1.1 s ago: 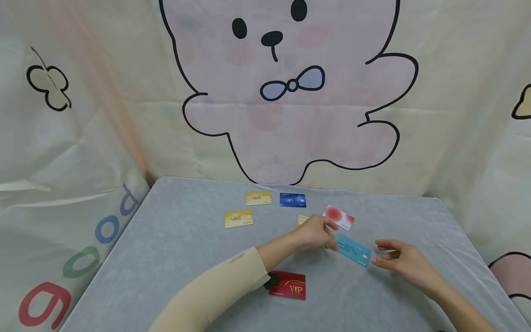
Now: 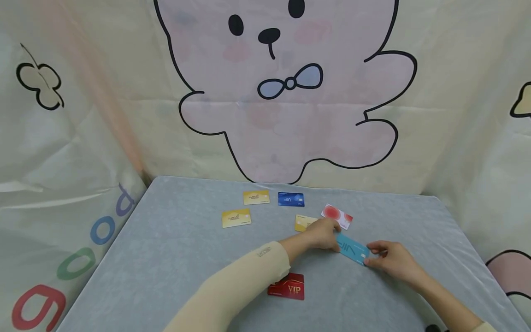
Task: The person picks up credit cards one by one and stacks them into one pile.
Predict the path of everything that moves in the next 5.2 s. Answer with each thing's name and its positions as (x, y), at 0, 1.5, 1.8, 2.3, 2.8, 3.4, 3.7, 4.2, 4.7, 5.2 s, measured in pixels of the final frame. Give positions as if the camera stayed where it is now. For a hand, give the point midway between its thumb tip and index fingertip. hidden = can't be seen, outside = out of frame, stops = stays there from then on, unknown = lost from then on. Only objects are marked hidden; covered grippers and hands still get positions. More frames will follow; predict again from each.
light blue VIP card: (353, 249) (351, 249) (351, 248) (349, 247) (344, 247) (335, 247) (329, 248) (321, 250) (313, 253) (306, 257)
left hand: (345, 243) (344, 241) (344, 240) (341, 239) (336, 239) (326, 238) (320, 239) (312, 242) (303, 245) (296, 250)
right hand: (371, 255) (372, 253) (372, 250) (369, 247) (364, 247) (354, 248) (348, 247) (340, 249) (330, 250) (323, 254)

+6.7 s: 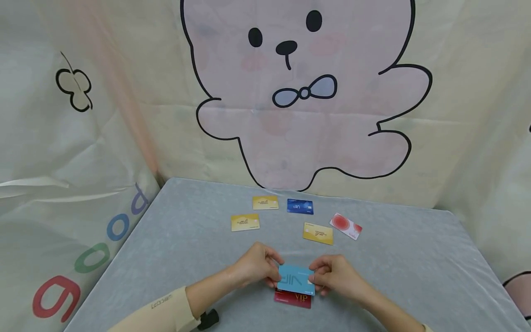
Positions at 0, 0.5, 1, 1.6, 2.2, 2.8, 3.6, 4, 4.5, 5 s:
light blue VIP card: (296, 279) (295, 286) (293, 289) stops
left hand: (288, 276) (286, 281) (286, 286) (283, 288) (282, 288) (282, 288) (281, 282) (287, 261) (299, 242) (308, 224)
right hand: (312, 278) (311, 285) (311, 289) (311, 292) (311, 293) (311, 292) (314, 287) (325, 272) (336, 256) (338, 241)

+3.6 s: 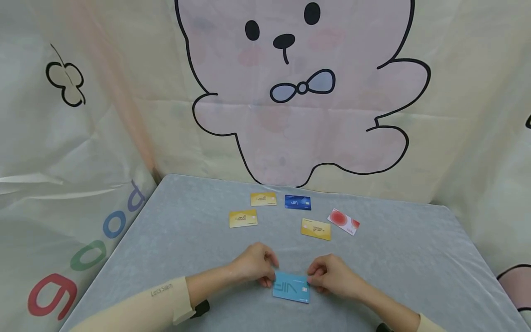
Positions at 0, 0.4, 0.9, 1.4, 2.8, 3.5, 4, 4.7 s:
left hand: (279, 278) (285, 257) (297, 238) (306, 220) (309, 226) stops
right hand: (312, 283) (323, 268) (334, 252) (336, 237) (332, 231) stops

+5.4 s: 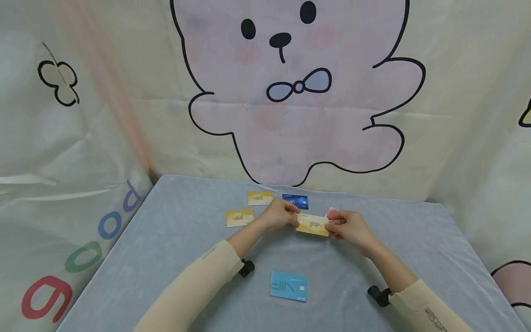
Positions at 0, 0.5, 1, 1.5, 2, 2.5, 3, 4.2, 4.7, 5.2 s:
gold card: (313, 224) (310, 227) (307, 231) (302, 236) (298, 245) (294, 254) (291, 263) (290, 282) stops
left hand: (305, 221) (302, 222) (299, 226) (293, 231) (288, 240) (284, 249) (282, 257) (280, 277) (279, 280) (278, 282)
right hand: (330, 224) (328, 226) (325, 230) (320, 234) (316, 242) (311, 252) (308, 263) (306, 281) stops

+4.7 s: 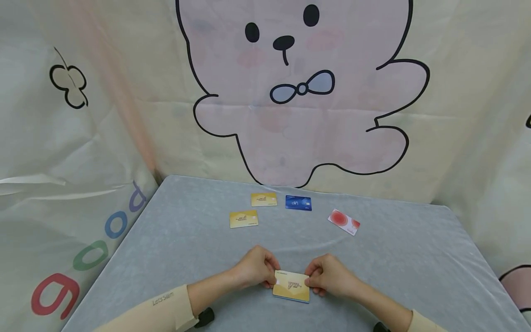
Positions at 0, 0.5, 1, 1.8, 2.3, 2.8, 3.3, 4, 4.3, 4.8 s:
left hand: (281, 281) (281, 283) (280, 282) (280, 282) (275, 271) (271, 255) (258, 227) (238, 216) (234, 215) (234, 214)
right hand: (308, 285) (309, 286) (309, 286) (309, 287) (311, 272) (309, 253) (303, 235) (287, 217) (278, 214) (266, 213)

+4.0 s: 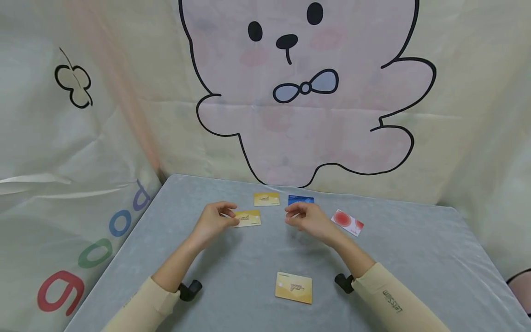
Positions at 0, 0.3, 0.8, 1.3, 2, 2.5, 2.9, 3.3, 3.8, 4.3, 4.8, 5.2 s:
gold card: (246, 219) (246, 219) (246, 219) (246, 219) (246, 218) (246, 218) (246, 218) (248, 218) (253, 221) (260, 227) (269, 233) (275, 239)
left hand: (241, 215) (236, 214) (236, 213) (236, 217) (237, 220) (237, 220) (237, 220) (238, 218) (243, 220) (250, 226) (259, 232) (264, 237)
right hand: (289, 217) (281, 214) (269, 213) (263, 215) (260, 218) (261, 219) (261, 218) (263, 217) (269, 219) (277, 223) (285, 228) (291, 234)

